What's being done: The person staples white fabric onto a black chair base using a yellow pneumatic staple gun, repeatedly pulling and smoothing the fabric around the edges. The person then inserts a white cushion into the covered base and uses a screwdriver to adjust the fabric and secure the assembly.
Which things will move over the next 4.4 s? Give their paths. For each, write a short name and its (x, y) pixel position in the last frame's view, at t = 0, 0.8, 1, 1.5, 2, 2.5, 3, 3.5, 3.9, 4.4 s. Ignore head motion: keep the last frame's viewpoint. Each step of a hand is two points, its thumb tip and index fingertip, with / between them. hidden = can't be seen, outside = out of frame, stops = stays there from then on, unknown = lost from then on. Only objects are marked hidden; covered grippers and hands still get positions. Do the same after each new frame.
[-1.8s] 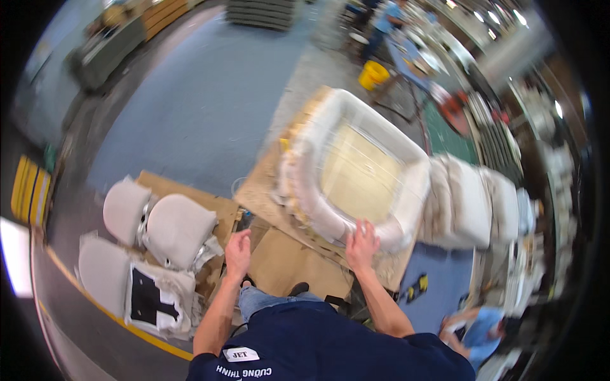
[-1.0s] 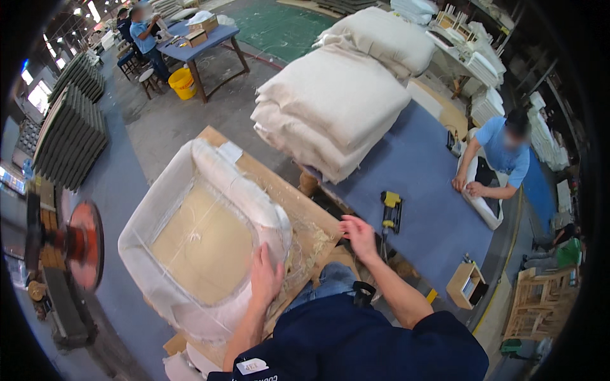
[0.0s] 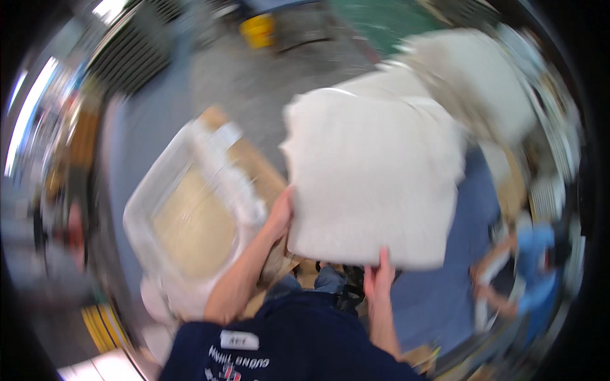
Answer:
white fabric seat cushion with black base: (372, 176) (457, 197) (333, 230) (219, 221) (218, 214) (214, 217) (221, 213) (227, 214) (223, 219) (230, 217)
left hand: (293, 189)/(299, 189) (302, 189)/(317, 183) (251, 159)/(264, 156) (155, 222)/(158, 213) (165, 220)/(163, 214) (163, 217)/(158, 211) (163, 198)/(161, 194) (158, 193)/(158, 189) (155, 277)/(151, 270) (154, 276)/(160, 271)
right hand: (384, 248)/(386, 240) (443, 255)/(434, 243) (437, 217)/(432, 205) (265, 148)/(267, 135) (277, 159)/(284, 145) (268, 162)/(276, 147) (269, 165)/(278, 153) (273, 154)/(279, 142) (308, 234)/(302, 236) (305, 277)/(303, 271)

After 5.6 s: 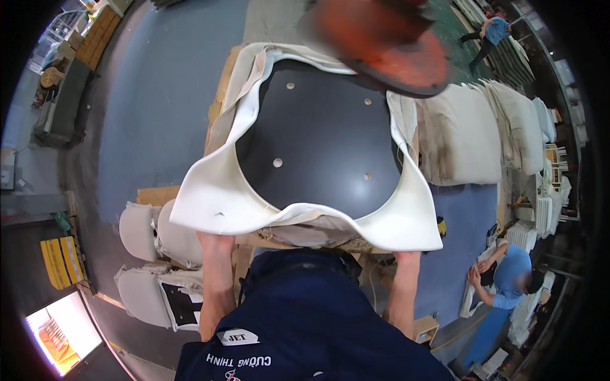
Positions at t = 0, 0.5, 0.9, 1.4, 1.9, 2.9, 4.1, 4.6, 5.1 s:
white fabric seat cushion with black base: (319, 148) (317, 141) (320, 141) (319, 140) (317, 137) (311, 130) (317, 139) stops
long yellow-handled screwdriver: (211, 160) (211, 160) (211, 160) (211, 160) (211, 160) (211, 160) (155, 234) (341, 273) (377, 270)
left hand: (200, 201)/(210, 189) (226, 164)/(221, 160) (237, 166)/(234, 162) (244, 172)/(243, 165) (247, 176)/(247, 167) (257, 179)/(257, 174) (102, 212)/(109, 203) (304, 253)/(305, 241) (297, 220)/(307, 202)
right hand: (418, 216)/(408, 207) (390, 185)/(396, 177) (402, 176)/(401, 170) (414, 184)/(405, 184) (412, 182)/(399, 185) (413, 177)/(402, 174) (312, 285)/(308, 273) (346, 265)/(348, 241) (351, 299)/(356, 275)

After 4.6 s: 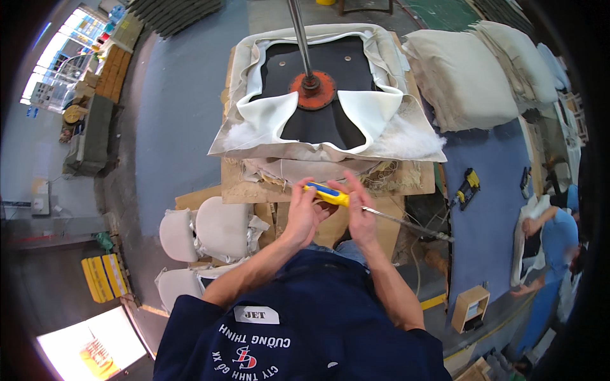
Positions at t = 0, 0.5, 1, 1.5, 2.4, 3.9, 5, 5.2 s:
long yellow-handled screwdriver: (351, 203) (387, 193) (374, 214) (378, 206) (385, 182) (372, 209) (366, 213) (367, 213)
left hand: (312, 190)/(314, 181) (309, 169)/(315, 150) stops
right hand: (353, 191)/(353, 169) (362, 225)/(368, 205) (377, 242)/(386, 224) (382, 229)/(381, 203) (394, 202)/(389, 176) (376, 224)/(379, 212) (378, 223)/(367, 220) (381, 221)/(363, 221)

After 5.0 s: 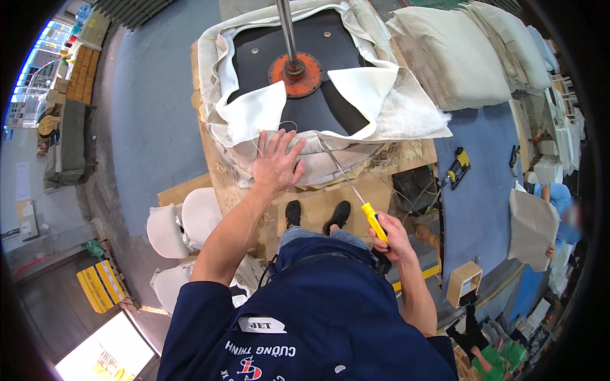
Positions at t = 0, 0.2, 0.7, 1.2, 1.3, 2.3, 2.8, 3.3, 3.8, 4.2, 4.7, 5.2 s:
white fabric seat cushion with black base: (297, 78) (297, 78) (297, 78) (297, 78) (297, 78) (297, 78) (297, 78) (297, 78) (302, 88) (309, 86) (302, 89) (297, 89)
padded seat mould on wooden board: (298, 90) (298, 90) (298, 90) (298, 90) (298, 90) (298, 90) (298, 90) (298, 90) (308, 98) (317, 96) (311, 100) (306, 99)
long yellow-handled screwdriver: (366, 205) (367, 204) (408, 209) (418, 225) (379, 194) (336, 155) (348, 115) (347, 143) (440, 190) (419, 171) (384, 155) (407, 213)
left hand: (300, 162)/(302, 143) (300, 163)/(302, 143) (292, 163)/(295, 142) (302, 156)/(293, 141) (306, 158)/(296, 144) (303, 178)/(301, 170) (307, 185)/(313, 177) (300, 174)/(299, 160) (248, 140)/(245, 128) (367, 135)/(350, 118) (343, 155)/(327, 153) (344, 145)/(341, 134)
right hand: (379, 215)/(367, 212) (381, 212)/(363, 213) (410, 223)/(394, 220) (393, 222)/(392, 223) (366, 200)/(368, 193) (332, 170)/(329, 161) (312, 130)/(316, 114) (320, 149)/(321, 137) (420, 183)/(415, 173) (411, 176)/(412, 167) (384, 168)/(386, 162) (412, 237)/(415, 212)

